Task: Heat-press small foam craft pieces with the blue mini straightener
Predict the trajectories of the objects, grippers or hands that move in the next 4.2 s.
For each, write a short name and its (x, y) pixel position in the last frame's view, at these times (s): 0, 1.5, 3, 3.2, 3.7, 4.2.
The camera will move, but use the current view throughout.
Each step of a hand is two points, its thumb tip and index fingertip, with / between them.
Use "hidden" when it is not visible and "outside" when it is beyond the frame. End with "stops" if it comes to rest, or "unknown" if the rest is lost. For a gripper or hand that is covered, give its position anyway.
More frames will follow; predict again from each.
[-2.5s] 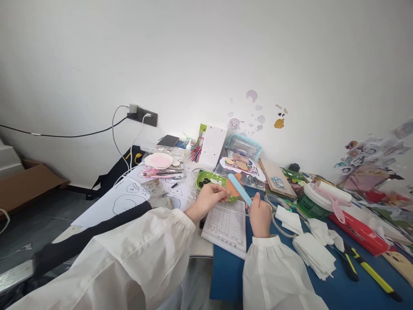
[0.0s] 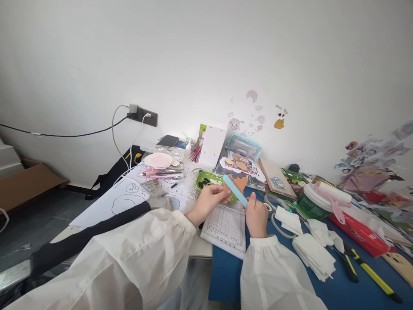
blue mini straightener: (237, 193) (262, 188) (263, 186) (265, 187) (265, 188) (274, 192)
orange foam piece with jagged edge: (239, 183) (225, 171) (223, 186) (224, 179) (224, 185) (224, 184)
left hand: (234, 192)/(230, 195) (225, 176)/(216, 175) (226, 175)/(224, 176) (224, 171)/(223, 174) (220, 179)/(220, 178) (218, 178)/(220, 177)
right hand: (252, 193)/(240, 205) (258, 188)/(251, 188) (264, 188)/(253, 192) (273, 192)/(257, 199) (270, 191)/(259, 194) (281, 197)/(275, 202)

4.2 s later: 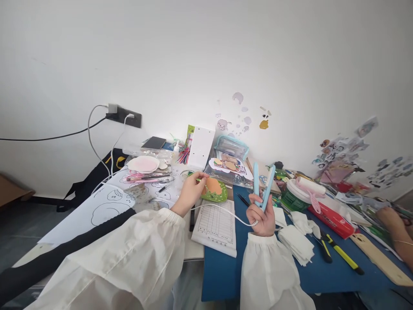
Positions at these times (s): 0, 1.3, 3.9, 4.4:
blue mini straightener: (261, 190) (246, 227) stops
orange foam piece with jagged edge: (214, 185) (208, 175) (199, 178) (202, 187)
rounded orange foam piece: (230, 165) (230, 165) (239, 163) (210, 183)
left hand: (208, 179)/(210, 179) (197, 168)/(198, 169) (187, 167)/(192, 168) (202, 172)/(207, 175)
right hand: (267, 194)/(262, 199) (253, 217)/(262, 236) (237, 163)/(239, 162) (213, 178)/(210, 180)

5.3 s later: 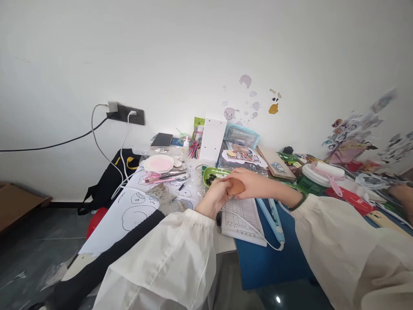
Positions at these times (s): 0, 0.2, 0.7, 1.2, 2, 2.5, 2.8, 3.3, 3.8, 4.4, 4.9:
blue mini straightener: (272, 218) (272, 218) (272, 218) (272, 218) (272, 218) (272, 218) (272, 218) (272, 218) (272, 218) (272, 218) (271, 207)
orange foam piece with jagged edge: (233, 188) (234, 185) (247, 174) (232, 180) (233, 186) stops
rounded orange foam piece: (237, 185) (238, 183) (249, 171) (233, 179) (234, 184) stops
left hand: (236, 184)/(236, 179) (236, 179)/(236, 178) (218, 168)/(215, 168) (203, 167)/(200, 166) (205, 168)/(202, 166) (214, 169)/(213, 166) (230, 176)/(229, 172) (230, 176)/(229, 173) (232, 177)/(233, 175) stops
right hand: (236, 196)/(227, 186) (239, 194)/(229, 181) (248, 182)/(242, 172) (232, 182)/(232, 178) (239, 180)/(245, 178) (281, 218)/(287, 232) (273, 221)/(274, 213) (271, 219)/(271, 213) (271, 218)/(272, 213) (273, 218)/(271, 216) (271, 218)/(286, 232)

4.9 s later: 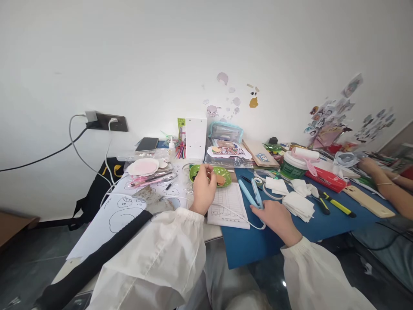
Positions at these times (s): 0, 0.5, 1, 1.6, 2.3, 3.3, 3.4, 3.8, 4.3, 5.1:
blue mini straightener: (252, 195) (261, 188) (290, 171) (346, 147) (351, 25) (355, 71) (345, 84) (348, 79) (213, 175) (193, 165)
claw hammer with black handle: (112, 248) (112, 248) (112, 248) (137, 234) (124, 241) (134, 223) (136, 222) (151, 219) stops
left hand: (212, 174)/(213, 170) (204, 169)/(204, 166) (252, 214)/(249, 216) (170, 211)/(166, 203) (112, 263)/(115, 249) (132, 236)/(130, 227) (129, 234)/(128, 229) (179, 232)/(182, 199) (169, 243)/(174, 228) (191, 168)/(191, 180)
right hand: (253, 206)/(266, 215) (258, 197)/(250, 198) (293, 170)/(278, 172) (310, 159)/(304, 155) (288, 71)/(287, 72) (316, 82)/(311, 91) (313, 91)/(308, 96) (353, 54)/(321, 81) (202, 183)/(194, 189) (254, 178)/(253, 181)

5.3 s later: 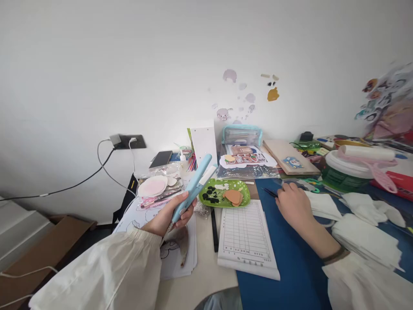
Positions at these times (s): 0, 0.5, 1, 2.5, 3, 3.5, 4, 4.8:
blue mini straightener: (194, 188) (190, 181) (197, 184) (195, 195) (199, 201) stops
black tweezers: (273, 194) (271, 184) (229, 186) (226, 191) (226, 189) (225, 188) (228, 192) (229, 190)
left hand: (189, 192)/(194, 207) (187, 182)/(192, 196) (194, 194)/(198, 203) (194, 195)/(199, 212) (199, 199)/(201, 217) stops
right hand: (278, 196)/(278, 198) (274, 186)/(274, 186) (235, 189)/(234, 189) (234, 191)/(230, 191) (233, 191)/(230, 189) (234, 190)/(228, 191) stops

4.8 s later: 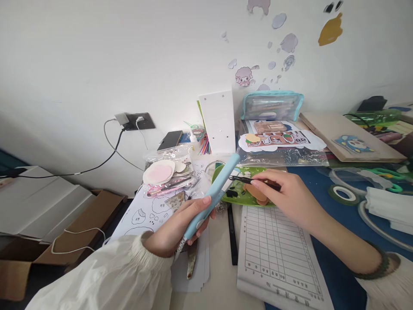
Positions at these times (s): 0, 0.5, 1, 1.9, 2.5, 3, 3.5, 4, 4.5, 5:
blue mini straightener: (212, 195) (212, 197) (213, 197) (211, 201) (209, 194) (200, 187) (201, 187) (202, 187) (199, 188) (208, 195)
black tweezers: (253, 182) (255, 181) (266, 172) (272, 168) (271, 172) (247, 181) (240, 182) (239, 181) (251, 176) (255, 181)
small black foam piece: hidden hidden hidden hidden hidden (227, 178) (227, 178) (227, 178) (233, 172) (231, 180)
left hand: (211, 196)/(215, 220) (210, 196)/(214, 221) (211, 197)/(213, 221) (212, 198)/(211, 221) (206, 192)/(210, 217) (197, 187)/(206, 208) (199, 188)/(206, 209) (199, 187)/(207, 209) (197, 186)/(203, 208) (204, 195)/(210, 218)
right hand: (257, 182)/(250, 186) (264, 182)/(256, 181) (269, 174)/(264, 173) (273, 170)/(270, 167) (273, 173)/(268, 172) (256, 182)/(253, 185) (249, 184)/(248, 187) (247, 183)/(247, 189) (263, 181)/(256, 183) (269, 180)/(261, 182)

